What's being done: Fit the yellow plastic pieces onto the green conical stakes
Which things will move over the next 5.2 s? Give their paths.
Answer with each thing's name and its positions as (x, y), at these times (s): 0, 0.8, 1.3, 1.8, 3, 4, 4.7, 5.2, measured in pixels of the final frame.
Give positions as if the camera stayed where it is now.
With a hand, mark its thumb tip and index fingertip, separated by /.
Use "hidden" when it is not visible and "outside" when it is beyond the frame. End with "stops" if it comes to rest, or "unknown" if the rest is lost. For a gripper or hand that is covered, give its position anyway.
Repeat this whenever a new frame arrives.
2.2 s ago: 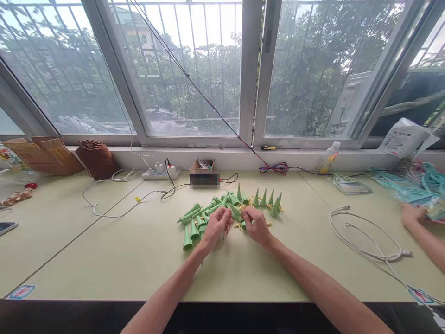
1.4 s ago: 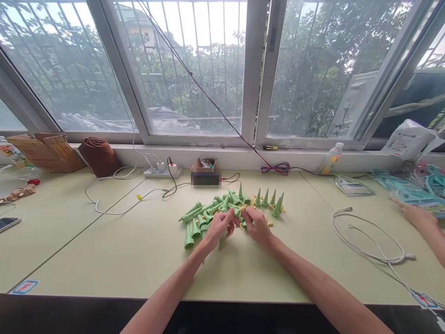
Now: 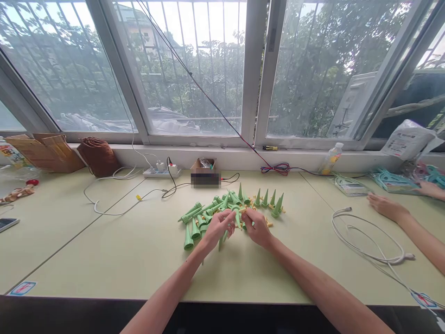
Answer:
left hand: (237, 213)/(233, 225) (240, 217)/(237, 218) (241, 218)/(236, 218) (240, 218)/(235, 218) (241, 219)/(242, 218) (241, 218)/(242, 215) (241, 218)/(243, 211) (240, 215)/(239, 206)
right hand: (243, 214)/(245, 224) (243, 214)/(247, 225) (242, 215)/(248, 225) (242, 215)/(247, 225) (238, 220)/(243, 224) stops

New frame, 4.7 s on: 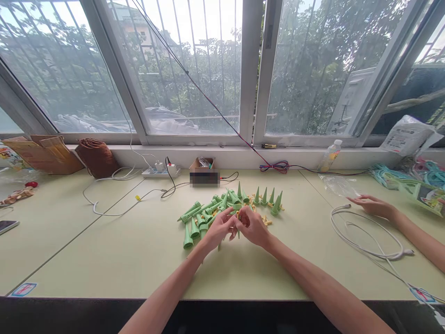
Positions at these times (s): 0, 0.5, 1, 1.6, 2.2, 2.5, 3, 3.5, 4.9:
left hand: (240, 217)/(242, 209) (238, 214)/(238, 205) (239, 214)/(239, 207) (239, 214)/(238, 210) (238, 214)/(238, 206) (239, 214)/(239, 206) (238, 214)/(237, 207) (241, 215)/(239, 215) (239, 213)/(238, 222)

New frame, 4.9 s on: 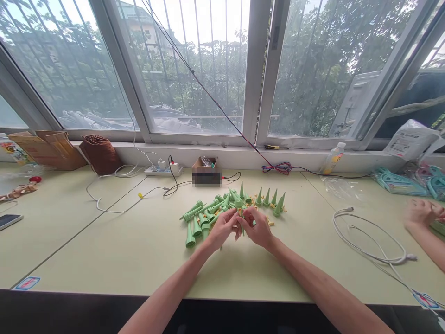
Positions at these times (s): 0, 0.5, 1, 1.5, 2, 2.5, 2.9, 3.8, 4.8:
green conical stake: (242, 222) (242, 222) (241, 223) (241, 222) (252, 214) (251, 216) stops
green conical stake: (222, 242) (222, 242) (222, 242) (222, 242) (231, 236) (239, 231) (241, 234) (241, 235) hidden
left hand: (242, 213)/(240, 222) (243, 213)/(244, 217) (242, 215)/(248, 216) (243, 215)/(246, 218) (245, 221)/(242, 220) (242, 224)/(240, 216) (242, 222)/(242, 217) (243, 221)/(245, 220) (255, 243)/(258, 246)
right hand: (239, 218)/(245, 220) (241, 217)/(242, 210) (242, 218)/(239, 212) (241, 217)/(239, 212) (256, 201)/(253, 201) (254, 202)/(251, 203) (253, 207)/(247, 204) (253, 210)/(244, 203) (252, 202)/(250, 207)

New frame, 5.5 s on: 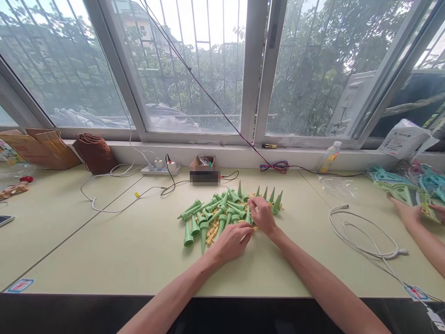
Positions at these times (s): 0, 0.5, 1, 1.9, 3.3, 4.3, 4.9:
green conical stake: hidden (237, 233) (236, 233) (236, 230) (236, 230) (238, 227) (235, 222)
small yellow plastic valve: (253, 229) (241, 211) (239, 210) (237, 211) (243, 204) stops
left hand: (251, 233)/(257, 236) (239, 214)/(243, 216) (238, 213)/(239, 213) (237, 211)/(237, 212) (240, 226)/(243, 217) (243, 223)/(241, 214) (237, 214)/(236, 211)
right hand: (250, 201)/(249, 207) (244, 206)/(241, 212) (242, 209)/(239, 212) (240, 211)/(237, 214) (245, 206)/(243, 208) stops

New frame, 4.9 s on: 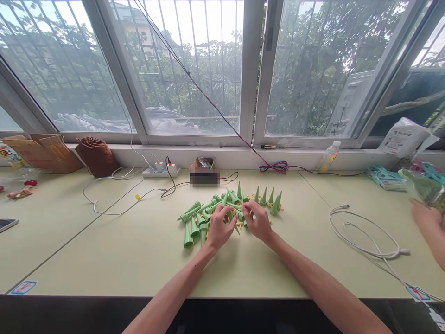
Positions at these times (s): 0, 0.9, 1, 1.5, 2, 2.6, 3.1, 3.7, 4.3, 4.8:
small yellow plastic valve: (241, 206) (237, 213) stops
right hand: (244, 209)/(242, 212) (240, 212)/(237, 214) (240, 212)/(237, 214) (238, 214)/(236, 214) stops

